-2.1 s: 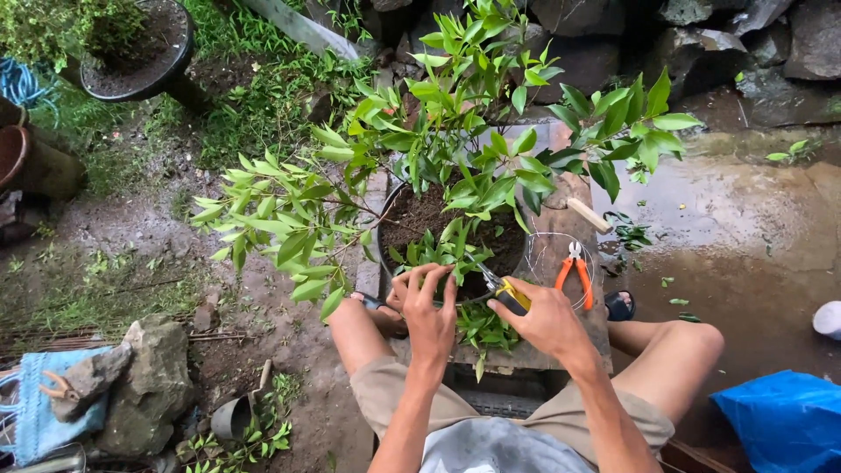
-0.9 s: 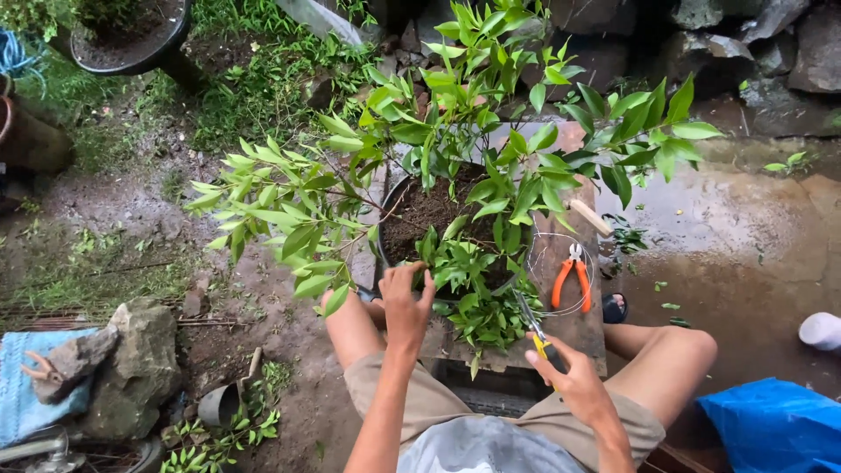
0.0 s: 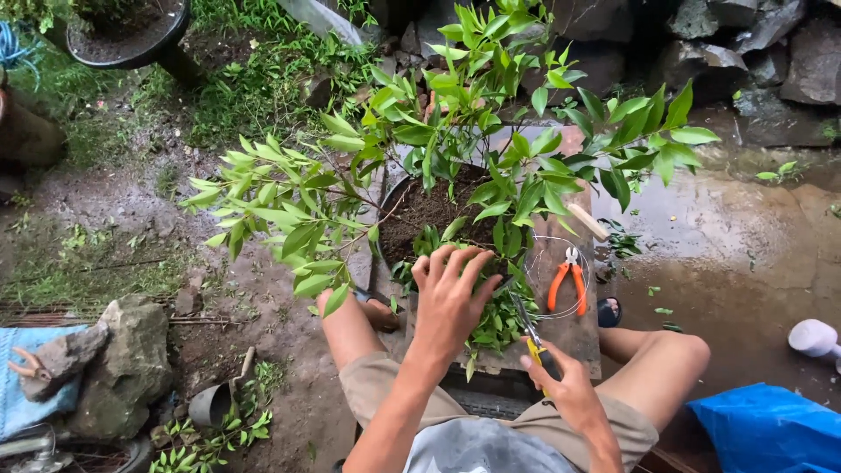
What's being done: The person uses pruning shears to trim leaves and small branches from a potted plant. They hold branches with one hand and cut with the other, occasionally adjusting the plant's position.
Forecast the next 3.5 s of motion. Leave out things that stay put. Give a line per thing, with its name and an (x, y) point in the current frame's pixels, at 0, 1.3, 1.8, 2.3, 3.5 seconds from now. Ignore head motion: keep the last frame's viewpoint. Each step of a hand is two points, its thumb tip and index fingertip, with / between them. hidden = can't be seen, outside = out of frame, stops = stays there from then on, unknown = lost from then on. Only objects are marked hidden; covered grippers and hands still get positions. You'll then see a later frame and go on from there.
yellow-handled pruning shears: (535, 346) (532, 349) (537, 358) (516, 346) (506, 333)
left hand: (500, 278)/(488, 253) (438, 295)/(439, 279) (463, 307)/(446, 292) (468, 299)/(465, 294) (463, 295)/(457, 290)
right hand: (524, 359)/(519, 338) (525, 366)/(513, 344) (535, 375)/(508, 358) (510, 352)/(487, 354) (493, 347)/(485, 350)

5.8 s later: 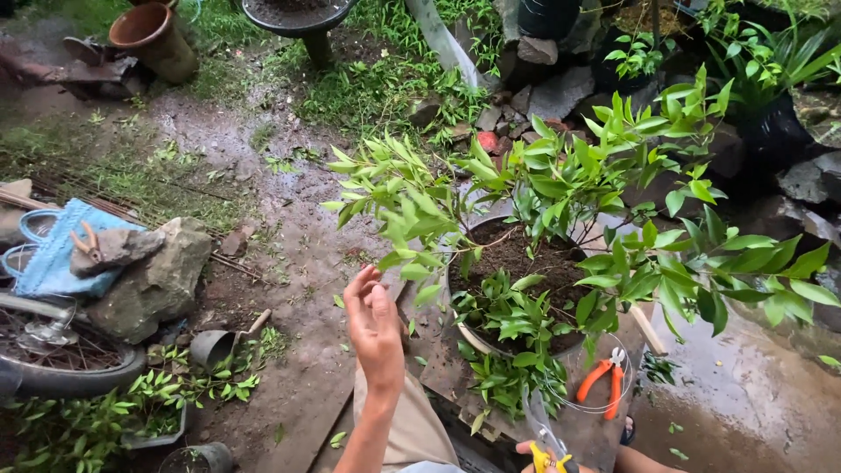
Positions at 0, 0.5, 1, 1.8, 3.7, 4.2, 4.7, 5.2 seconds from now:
yellow-handled pruning shears: hidden hidden (540, 439) (491, 339) hidden (531, 433) (509, 434) (471, 353)
left hand: (380, 292)/(374, 269) (389, 271)/(394, 250) (432, 241)/(420, 223) (442, 277)/(435, 259) (503, 333)/(501, 334) (429, 314)/(425, 305) (435, 301)/(431, 289) (438, 294)/(437, 293)

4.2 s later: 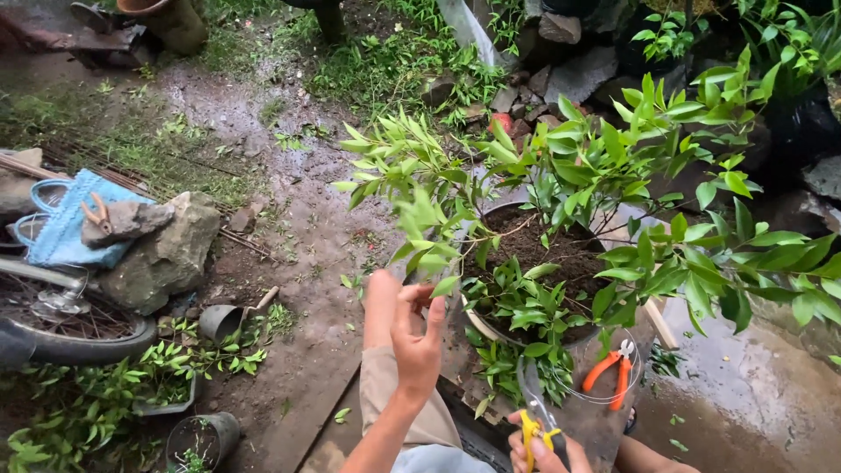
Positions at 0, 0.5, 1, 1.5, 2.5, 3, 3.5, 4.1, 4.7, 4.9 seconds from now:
yellow-handled pruning shears: (537, 423) (515, 423) (481, 341) (476, 332) (512, 390) (540, 421) (538, 418) (519, 420) (489, 399) (482, 378)
left hand: (441, 301)/(436, 291) (446, 287)/(443, 276) (450, 281)/(449, 280) (452, 284)/(452, 281) (473, 320)/(468, 320) (516, 325)/(513, 320) (404, 279)/(405, 258) (430, 269)/(428, 253) (439, 282)/(439, 276) (442, 286)/(438, 274)
right hand: (528, 433)/(509, 420) (508, 433)/(488, 421) (471, 359)/(460, 349) (464, 350)/(456, 336) (505, 400)/(487, 389) (533, 432)/(518, 419) (528, 428)/(516, 417) (508, 429)/(498, 416) (480, 419)/(463, 398) (472, 397)/(462, 374)

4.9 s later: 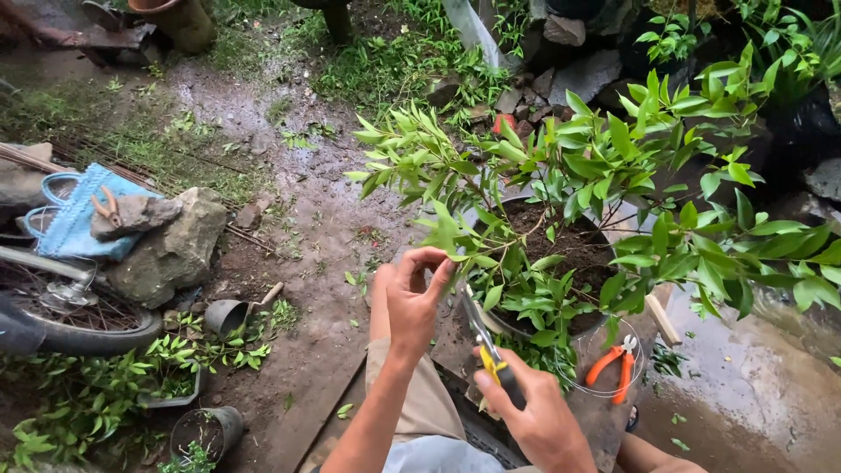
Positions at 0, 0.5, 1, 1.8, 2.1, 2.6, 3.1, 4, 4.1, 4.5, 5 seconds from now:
yellow-handled pruning shears: (491, 357) (492, 349) (486, 336) (486, 328) (484, 326) (486, 327) (500, 396) (532, 412) (547, 413) (626, 435) (604, 413)
left hand: (454, 268)/(449, 256) (451, 267)/(436, 251) (451, 268)/(435, 253) (449, 272)/(437, 255) (446, 272)/(433, 257) (446, 271)/(430, 254) (448, 281)/(440, 271) (504, 290)/(508, 282) (483, 288)/(492, 283) (485, 321)/(491, 320) (505, 326)/(511, 325)
right hand: (482, 375)/(471, 355) (479, 366)/(473, 347) (471, 351)/(481, 327) (473, 343)/(474, 328) (471, 341)/(470, 325) (471, 341)/(469, 329) (492, 405)/(479, 394) (526, 421)/(518, 407) (547, 424)/(533, 406) (617, 423)/(608, 423) (597, 401)/(587, 405)

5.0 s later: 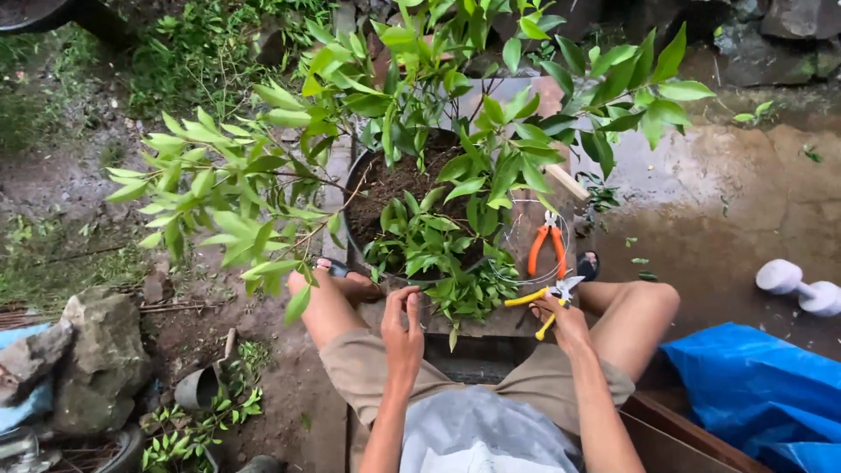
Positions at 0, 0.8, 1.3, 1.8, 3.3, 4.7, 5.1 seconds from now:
left hand: (410, 296)/(418, 289) (395, 323)/(397, 314) (353, 303)/(363, 290) (379, 306)/(385, 297) (432, 283)/(442, 276) (417, 290)/(418, 285) (406, 287)/(422, 283)
right hand: (543, 291)/(538, 297) (540, 315)/(561, 323) (444, 302)/(437, 287) (438, 269)/(454, 291) (488, 295)/(490, 297) (445, 282)/(444, 274) (445, 285)/(444, 279)

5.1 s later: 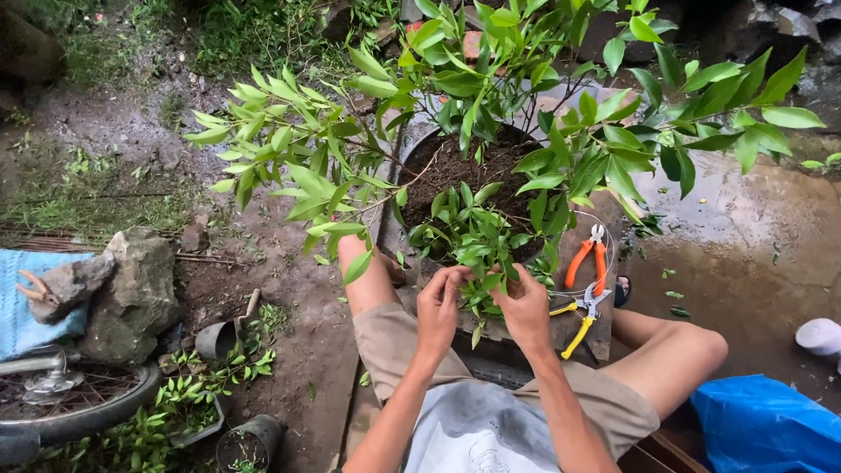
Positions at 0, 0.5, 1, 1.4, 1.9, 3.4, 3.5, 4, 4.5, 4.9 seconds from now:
left hand: (457, 270)/(472, 270) (472, 275)/(471, 269) (462, 281)/(458, 282) (473, 300)/(469, 302) (484, 287)/(484, 282) (422, 254)/(422, 238) (423, 270)/(423, 253) (448, 307)/(455, 296) (448, 288)/(449, 279) (408, 234)/(400, 224)
right hand: (492, 277)/(491, 271) (492, 286)/(485, 275) (492, 288)/(488, 284) (534, 304)/(526, 297) (511, 285)/(513, 279) (504, 319)/(502, 308) (496, 315)/(493, 304) (472, 296)/(471, 289) (516, 318)/(515, 307) (511, 302)/(511, 292)

